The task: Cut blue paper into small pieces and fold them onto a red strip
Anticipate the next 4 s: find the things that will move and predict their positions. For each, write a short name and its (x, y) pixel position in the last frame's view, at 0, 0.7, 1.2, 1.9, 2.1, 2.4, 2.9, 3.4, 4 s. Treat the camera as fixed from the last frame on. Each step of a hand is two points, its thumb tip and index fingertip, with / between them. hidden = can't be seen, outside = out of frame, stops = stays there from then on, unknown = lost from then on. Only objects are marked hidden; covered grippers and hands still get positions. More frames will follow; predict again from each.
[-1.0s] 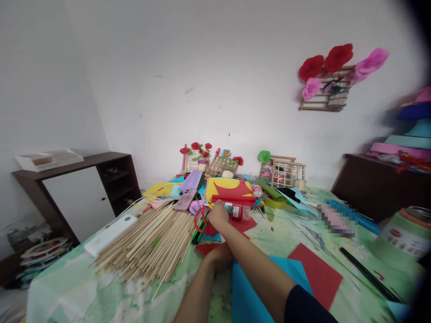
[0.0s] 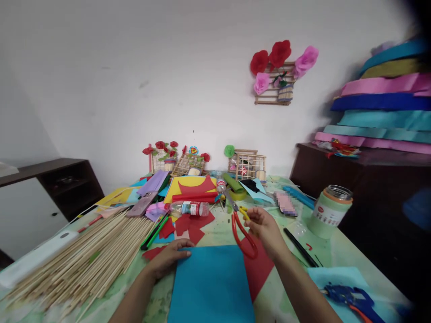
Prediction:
red and yellow scissors: (238, 218) (253, 219) (267, 219) (272, 217) (266, 217) (231, 236) (228, 238) (229, 237) (231, 234)
large blue paper sheet: (211, 286) (208, 240) (232, 220) (231, 203) (203, 196) (184, 201) (187, 199) (187, 200) (191, 201)
left hand: (191, 253)/(193, 249) (203, 202)/(203, 192) (216, 213)/(212, 223) (232, 210)/(235, 205) (213, 200)/(217, 194) (196, 197)/(202, 191) (199, 197)/(205, 192) (199, 197)/(206, 194) (207, 198)/(208, 193)
right hand: (249, 223)/(247, 215) (245, 238)/(243, 212) (251, 221)/(257, 206) (260, 210)/(266, 205) (265, 210)/(256, 208) (239, 231)/(222, 236) (231, 234)/(217, 236) (234, 231)/(217, 234) (240, 224)/(220, 230)

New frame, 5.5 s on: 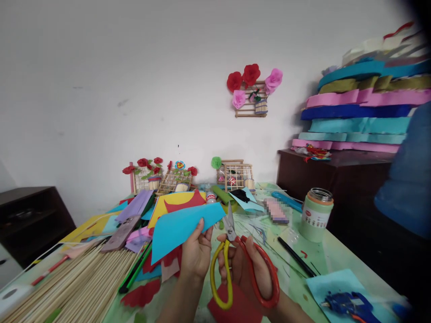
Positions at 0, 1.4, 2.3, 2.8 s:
red and yellow scissors: (234, 246) (257, 250) (284, 286) hidden
large blue paper sheet: (183, 227) (213, 226) (215, 291) (192, 305)
left hand: (202, 220)/(195, 209) (215, 297)/(219, 288) (212, 260)/(213, 261) (201, 275)/(201, 278)
right hand: (249, 234)/(222, 242) (254, 257)/(243, 245) (297, 318)/(273, 280) unknown

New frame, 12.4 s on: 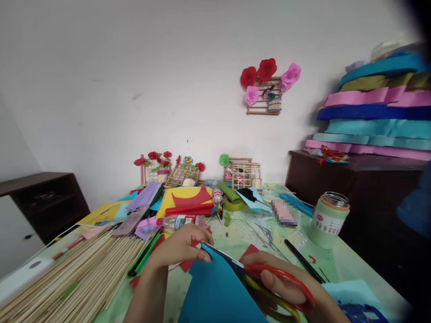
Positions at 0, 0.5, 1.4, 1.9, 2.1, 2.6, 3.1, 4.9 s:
red and yellow scissors: (253, 271) (280, 243) (305, 217) (303, 229) (299, 262) (309, 254) (266, 277) (275, 274)
large blue paper sheet: (219, 294) (227, 294) (266, 238) (279, 283) (289, 321) (253, 291) outside outside
long blue paper strip: hidden hidden (194, 228) (195, 238) stops
small blue paper rectangle: hidden hidden hidden hidden (154, 267) (154, 267) (154, 267) (162, 239)
left hand: (215, 262)/(203, 260) (212, 254)/(204, 251) (175, 217)/(178, 220) (192, 210)/(191, 204) (236, 256)/(237, 229) (194, 257)/(190, 253) outside (156, 244)/(162, 238)

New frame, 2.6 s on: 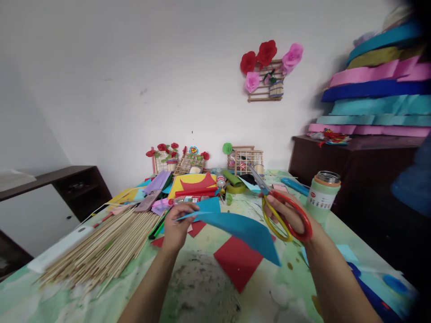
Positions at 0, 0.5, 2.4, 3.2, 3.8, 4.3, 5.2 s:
red and yellow scissors: (273, 199) (255, 234) (261, 230) stops
large blue paper sheet: (236, 229) (231, 275) (223, 261) (223, 261) (223, 261) (228, 264) (225, 270)
small blue paper rectangle: (168, 227) (168, 227) (173, 211) (234, 258) (245, 245) (253, 212) (234, 211)
left hand: (197, 215)/(194, 213) (208, 283)/(205, 292) (169, 214)/(173, 211) (234, 245)/(220, 249) (228, 245)/(223, 252) (218, 244)/(219, 247) outside/(220, 311)
right hand: (266, 195)/(267, 212) (259, 241)/(260, 235) (247, 250)/(247, 241) (243, 248)/(246, 254) (254, 236)/(254, 241) (259, 215)/(263, 222) outside/(245, 296)

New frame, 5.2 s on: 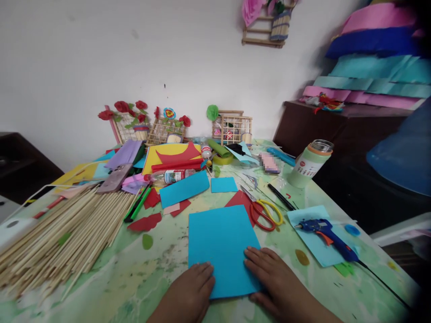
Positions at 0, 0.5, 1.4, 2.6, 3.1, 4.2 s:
large blue paper sheet: (224, 250) (225, 234) (226, 232) (226, 229) (224, 229) (221, 214)
left hand: (208, 298)/(218, 282) (202, 248)/(200, 249) (202, 248)/(199, 244) (223, 275)/(228, 264) (229, 270)/(237, 242) (183, 234)/(166, 219)
right hand: (255, 295)/(241, 264) (250, 239)/(255, 249) (246, 238)/(251, 244) (221, 280)/(220, 241) (239, 262)/(229, 245) (247, 221)/(237, 220)

